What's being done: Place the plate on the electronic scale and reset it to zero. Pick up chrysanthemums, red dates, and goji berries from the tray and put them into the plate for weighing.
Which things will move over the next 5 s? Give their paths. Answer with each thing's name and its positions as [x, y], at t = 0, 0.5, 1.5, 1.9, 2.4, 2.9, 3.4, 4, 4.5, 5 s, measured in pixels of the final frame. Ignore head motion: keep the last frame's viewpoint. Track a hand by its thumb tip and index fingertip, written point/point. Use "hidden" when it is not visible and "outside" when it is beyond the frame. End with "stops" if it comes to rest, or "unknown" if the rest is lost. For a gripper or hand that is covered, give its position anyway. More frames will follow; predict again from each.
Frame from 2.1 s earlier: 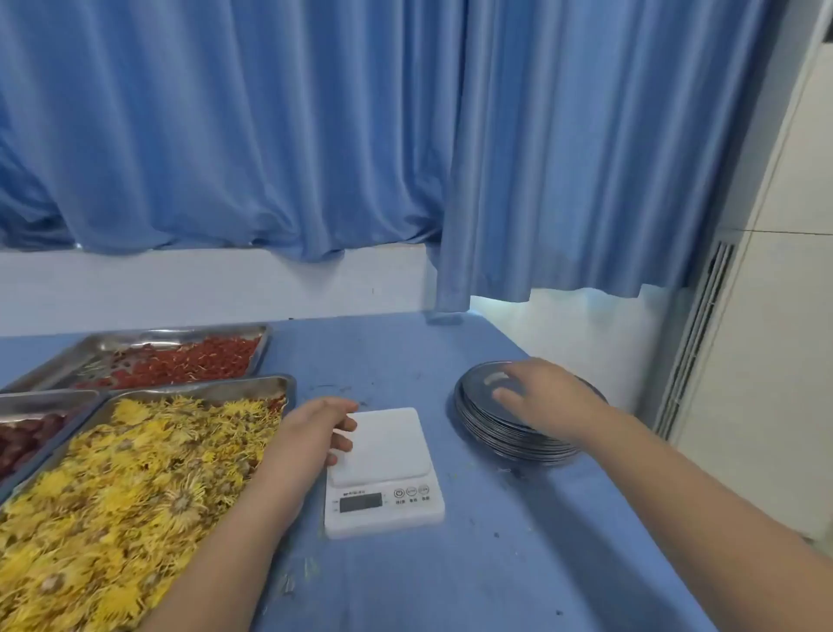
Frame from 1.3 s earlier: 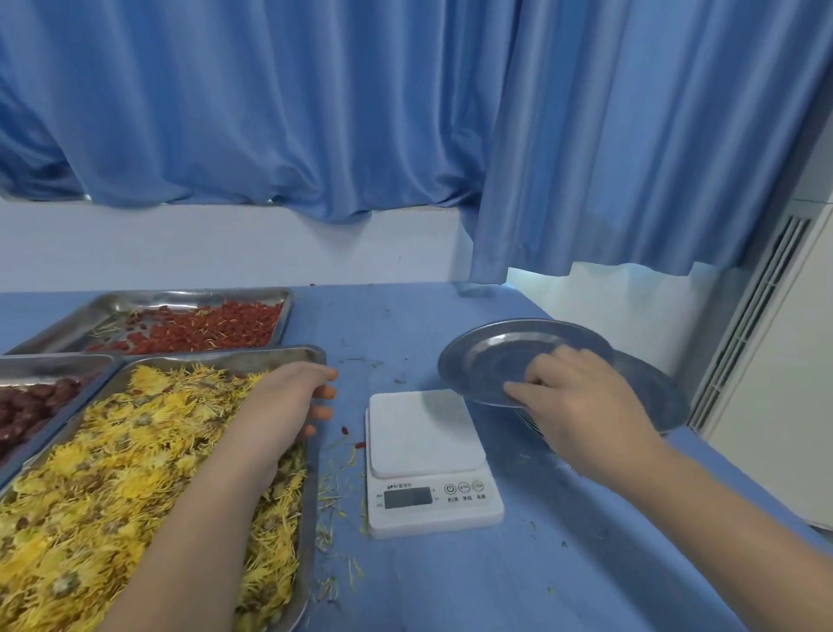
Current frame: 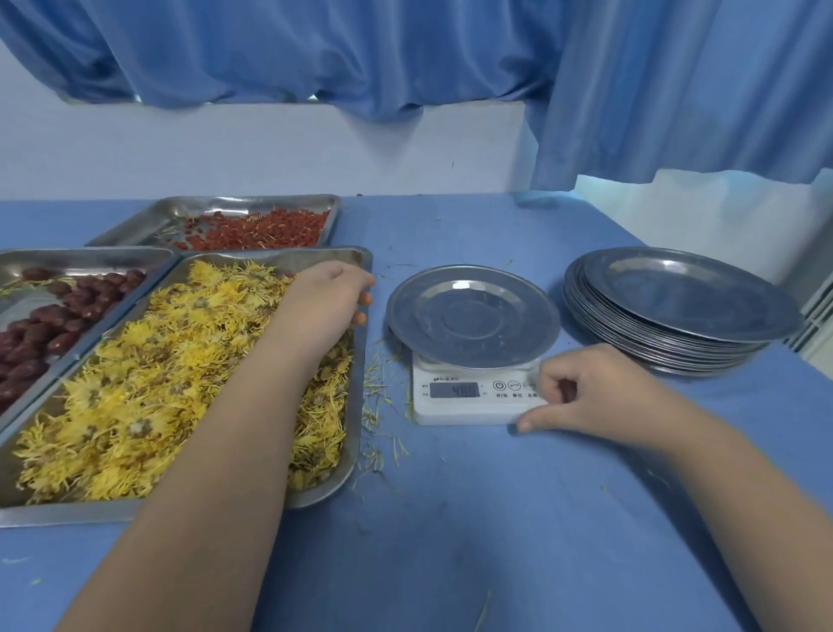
round yellow chrysanthemum: hidden hidden hidden hidden hidden [269, 359] [276, 297] [452, 313] stops
left hand: [368, 269]/[379, 278] [367, 272]/[376, 279] [362, 277]/[377, 283] [351, 265]/[363, 269] [193, 194]/[230, 206] [278, 388]/[298, 346] [284, 292]/[307, 279] [465, 300]/[457, 266] [305, 269]/[311, 263] outside/[52, 361]
right hand: [518, 434]/[569, 403] [526, 430]/[525, 391] [512, 414]/[520, 389] [526, 362]/[528, 373] [525, 298]/[572, 349] [513, 311]/[564, 353] [514, 310]/[571, 349] [517, 306]/[567, 351] [440, 322]/[480, 360] [372, 360]/[415, 391]

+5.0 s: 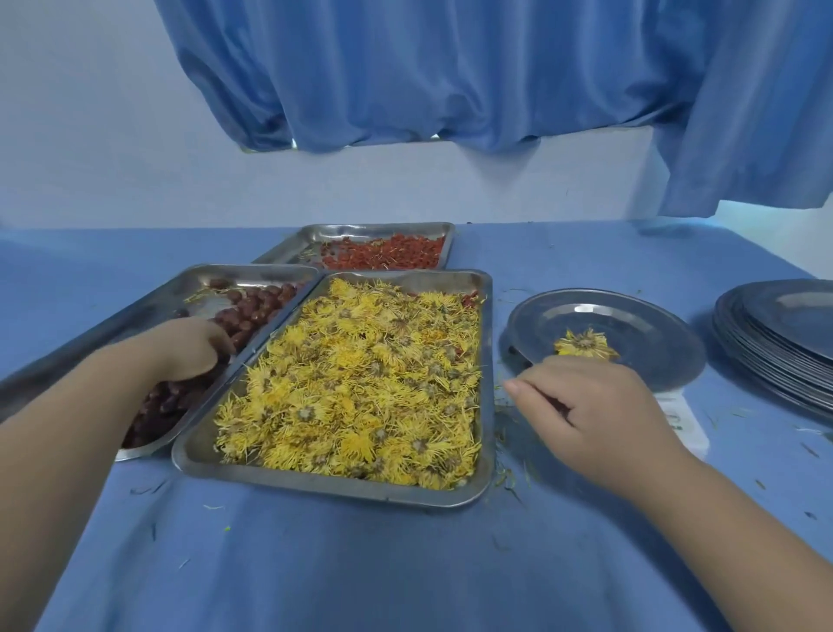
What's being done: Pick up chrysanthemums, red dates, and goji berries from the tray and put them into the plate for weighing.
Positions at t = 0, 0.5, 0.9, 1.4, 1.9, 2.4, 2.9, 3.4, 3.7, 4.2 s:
round red date: hidden hidden [355, 297] [515, 279] [570, 323] stops
left hand: [195, 351]/[233, 353] [240, 337]/[243, 332] [365, 261]/[373, 267] [526, 281]/[544, 274] [534, 291]/[551, 281] [402, 239]/[409, 237] [412, 241]/[410, 252] [418, 266]/[421, 274] stops
right hand: [517, 376]/[556, 413] [529, 377]/[571, 418] [597, 330]/[605, 381] [682, 287]/[654, 320] [665, 289]/[647, 319] [576, 210]/[574, 192] [590, 241]/[584, 242] [600, 244]/[596, 260] [592, 246]/[597, 265] [594, 247]/[600, 269]

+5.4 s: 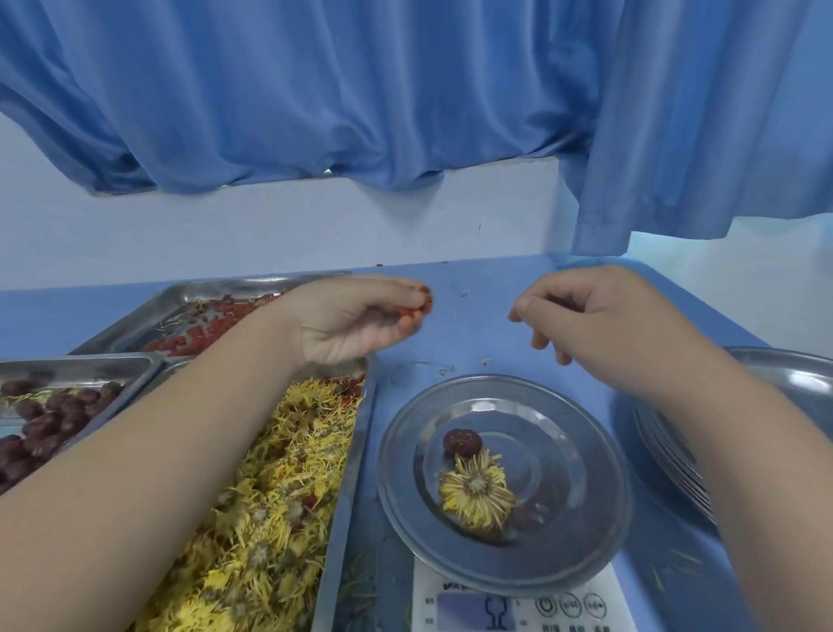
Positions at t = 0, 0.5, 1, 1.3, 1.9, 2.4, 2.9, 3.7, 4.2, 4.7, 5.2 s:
small steel plate: [504, 480] [504, 480] [504, 480] [504, 480] [504, 480] [504, 480] [496, 472] [439, 319] [411, 297] [394, 284] [394, 278]
pinch of goji berries: [416, 305] [478, 367] [469, 404] [470, 397] [476, 393] [409, 278] stops
left hand: [419, 305]/[425, 297] [501, 386]/[516, 376] [504, 381]/[507, 379] [495, 388]/[503, 381] [516, 386]/[521, 396] [483, 346]/[497, 360] [380, 353]/[406, 374] [214, 288]/[242, 283] [159, 288]/[189, 269] [186, 288]/[215, 270] [222, 291]/[251, 275]
right hand: [523, 299]/[515, 325] [551, 280]/[548, 307] [594, 272]/[590, 306] [610, 392]/[613, 431] [634, 448]/[640, 487] [629, 454]/[642, 477] [614, 491]/[618, 490] [504, 346]/[500, 331] unknown

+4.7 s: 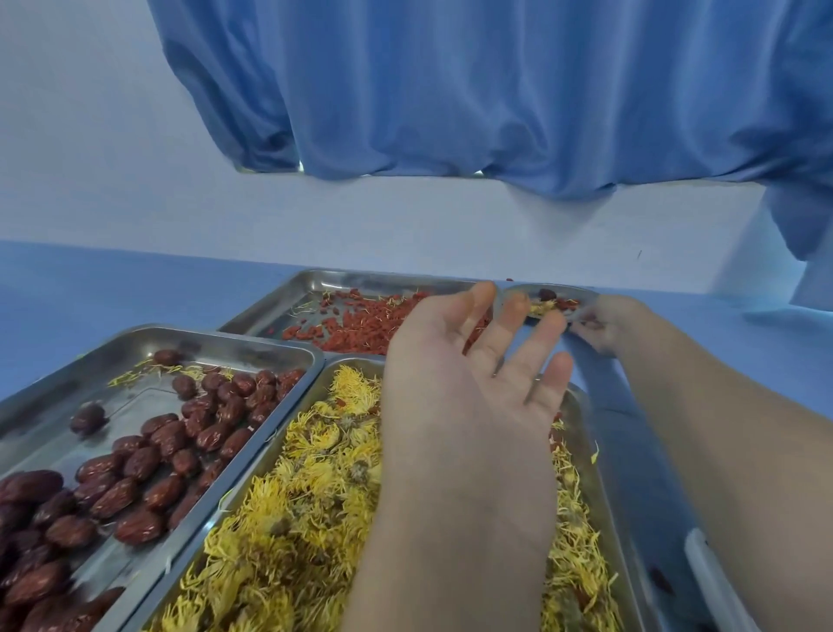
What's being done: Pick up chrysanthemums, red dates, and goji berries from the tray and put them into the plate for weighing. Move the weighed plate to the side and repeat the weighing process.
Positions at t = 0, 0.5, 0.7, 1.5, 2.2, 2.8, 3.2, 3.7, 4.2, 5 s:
left hand: [474, 289]/[508, 270] [525, 300]/[558, 284] [606, 321]/[646, 317] [784, 455]/[832, 475] [754, 455]/[790, 465] [679, 418]/[683, 407] [681, 423]/[682, 412] [682, 424]/[682, 410] [678, 421]/[683, 409] [689, 426]/[699, 419]
right hand: [583, 311]/[582, 305] [593, 293]/[583, 299] [675, 302]/[665, 301] outside outside outside outside unknown

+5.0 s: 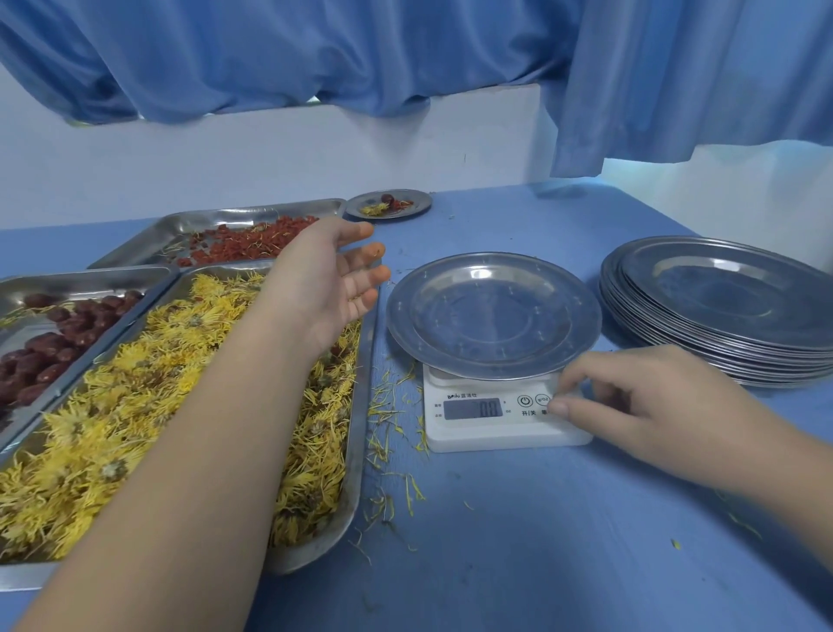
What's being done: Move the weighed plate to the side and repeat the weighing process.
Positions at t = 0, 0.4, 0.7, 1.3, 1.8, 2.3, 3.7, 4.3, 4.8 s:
ragged yellow chrysanthemum clump: hidden hidden hidden [291, 477] [270, 393] [377, 284] [272, 347] [246, 325] [500, 293]
left hand: [361, 231]/[374, 229] [333, 218]/[353, 226] [250, 254]/[271, 270] [288, 497]/[313, 473] [264, 384]/[279, 396] [380, 281]/[377, 265] [273, 362]/[266, 348] [277, 299]/[256, 317] [491, 288]/[477, 297]
right hand: [554, 411]/[565, 405] [539, 417]/[586, 425] [532, 415]/[590, 429] [528, 433]/[573, 446] [532, 430]/[576, 447] [529, 424]/[576, 439] [532, 426]/[570, 438] [537, 426]/[584, 439] [550, 398]/[613, 424]

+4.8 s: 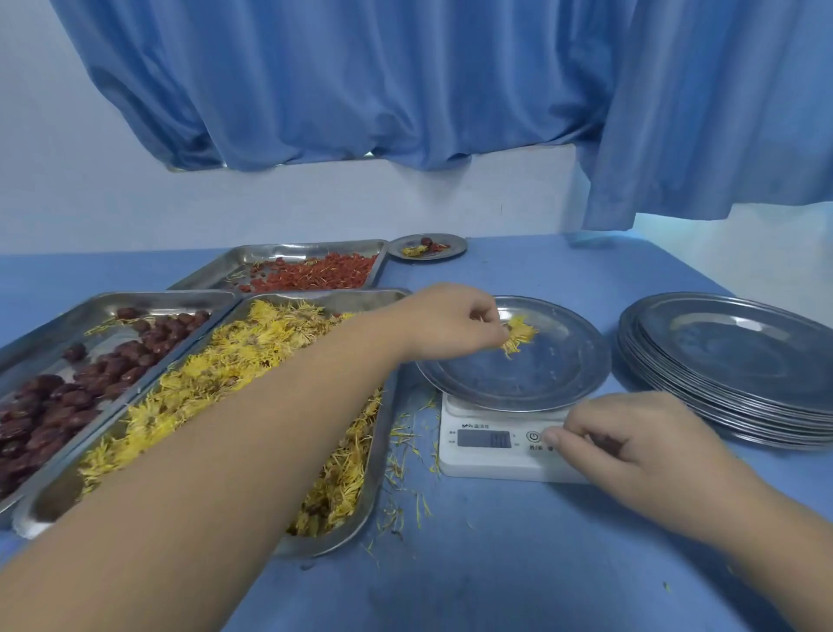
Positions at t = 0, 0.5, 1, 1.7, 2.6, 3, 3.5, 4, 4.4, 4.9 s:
ragged yellow chrysanthemum clump: [515, 335] [498, 361] stops
oblong red date: hidden hidden hidden hidden [161, 332] [386, 340] [428, 351] [462, 360] stops
left hand: [506, 330]/[494, 337] [465, 279]/[472, 306] [223, 299]/[224, 305] [103, 387]/[128, 386] [154, 339]/[167, 325] [388, 335]/[406, 314] [473, 346]/[473, 324] [356, 265]/[354, 268] [300, 248]/[290, 268] [354, 284]/[366, 292]
right hand: [550, 433]/[606, 460] [543, 435]/[592, 462] [430, 416]/[464, 444] [439, 455]/[470, 479] [446, 443]/[476, 474] [494, 399]/[518, 438] [498, 390]/[531, 425] [451, 285]/[484, 317] [445, 271]/[473, 292] [464, 264]/[486, 284]

